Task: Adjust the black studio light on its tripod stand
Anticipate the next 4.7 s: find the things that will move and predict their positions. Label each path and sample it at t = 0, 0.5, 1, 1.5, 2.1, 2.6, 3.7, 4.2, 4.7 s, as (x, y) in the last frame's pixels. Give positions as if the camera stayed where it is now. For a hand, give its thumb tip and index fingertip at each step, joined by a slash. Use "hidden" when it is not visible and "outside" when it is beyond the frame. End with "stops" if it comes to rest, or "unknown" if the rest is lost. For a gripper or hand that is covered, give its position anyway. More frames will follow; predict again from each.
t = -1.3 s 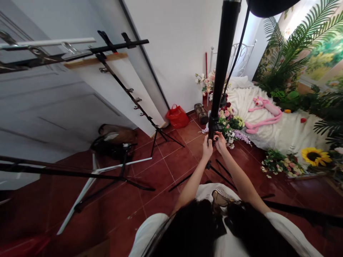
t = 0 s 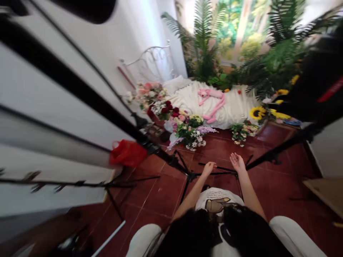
black studio light with red label on tripod stand: (308, 132) (308, 132) (313, 126) (312, 126) (312, 126) (310, 128) (300, 132) (294, 138) (292, 140)
left hand: (215, 161)/(215, 164) (276, 146)/(278, 148) (285, 145)/(287, 152) (285, 146)/(286, 152) (286, 146)/(284, 152) (284, 147)/(282, 153) (276, 137)/(283, 142) (276, 137)/(284, 145) (275, 139)/(283, 150)
right hand: (236, 156)/(236, 154) (271, 168)/(272, 166) (282, 163)/(287, 166) (280, 161)/(283, 168) (280, 159)/(281, 169) (285, 165)/(287, 173) (279, 137)/(304, 131) (276, 140)/(293, 134) (280, 157)/(291, 149)

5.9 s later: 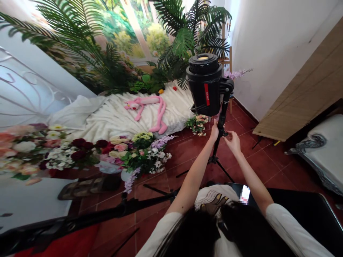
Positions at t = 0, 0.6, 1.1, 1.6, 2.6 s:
black studio light with round reflector and cable on tripod stand: (80, 221) (80, 221) (80, 221) (80, 221) outside
left hand: (214, 117)/(224, 124) (215, 118)/(224, 125) (208, 147)/(210, 149) (154, 197)/(158, 202) (98, 220)/(118, 203)
right hand: (223, 136)/(226, 132) (225, 130)/(227, 139) (213, 141)/(213, 146) (183, 151)/(187, 155) unknown

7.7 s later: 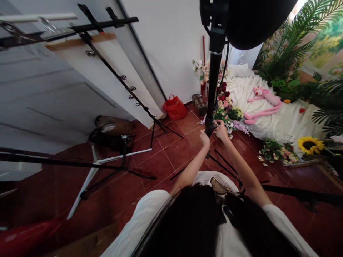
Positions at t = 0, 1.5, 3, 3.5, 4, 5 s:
black studio light with red label on tripod stand: (305, 195) outside outside outside outside outside
black studio light with round reflector and cable on tripod stand: (212, 96) (249, 134) stops
left hand: (200, 129)/(208, 130) (323, 187)/(317, 201) (323, 187)/(320, 202) unknown
right hand: (216, 125)/(216, 122) (314, 210)/(309, 211) (341, 218)/(327, 223) (324, 186)/(341, 194) (342, 188)/outside outside

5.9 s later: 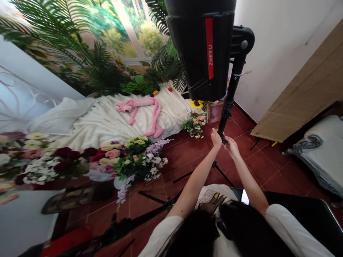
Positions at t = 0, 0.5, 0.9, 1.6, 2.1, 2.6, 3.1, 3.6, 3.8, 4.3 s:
black studio light with red label on tripod stand: (229, 100) (228, 102) (228, 104) (226, 107) (216, 144) stops
black studio light with round reflector and cable on tripod stand: (102, 239) (102, 239) (102, 239) (102, 239) (102, 239) (102, 239) hidden outside outside outside
left hand: (213, 127)/(223, 134) (212, 128)/(223, 134) (215, 128)/(223, 133) (215, 130)/(220, 137) (208, 156)/(210, 158) (141, 218)/(149, 215) (109, 235)/(96, 239) (108, 229)/(97, 230) stops
right hand: (225, 137)/(226, 138) (223, 142)/(228, 141) (226, 138)/(225, 140) (226, 137)/(225, 149) (214, 143)/(212, 149) (181, 168)/(182, 172) (127, 211)/(133, 212) (105, 219)/(118, 216) (111, 216)/(116, 216) (119, 211)/(111, 216)

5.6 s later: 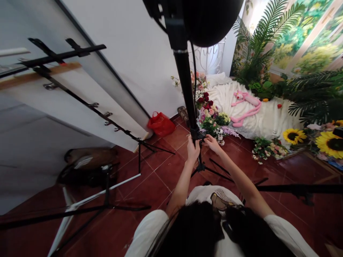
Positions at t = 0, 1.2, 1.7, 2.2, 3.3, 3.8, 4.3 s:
left hand: (197, 139)/(196, 135) (194, 129)/(197, 127) (195, 130)/(196, 128) (194, 131)/(195, 126) (189, 135)/(199, 137) (207, 152)/(197, 145) (261, 158)/(260, 151)

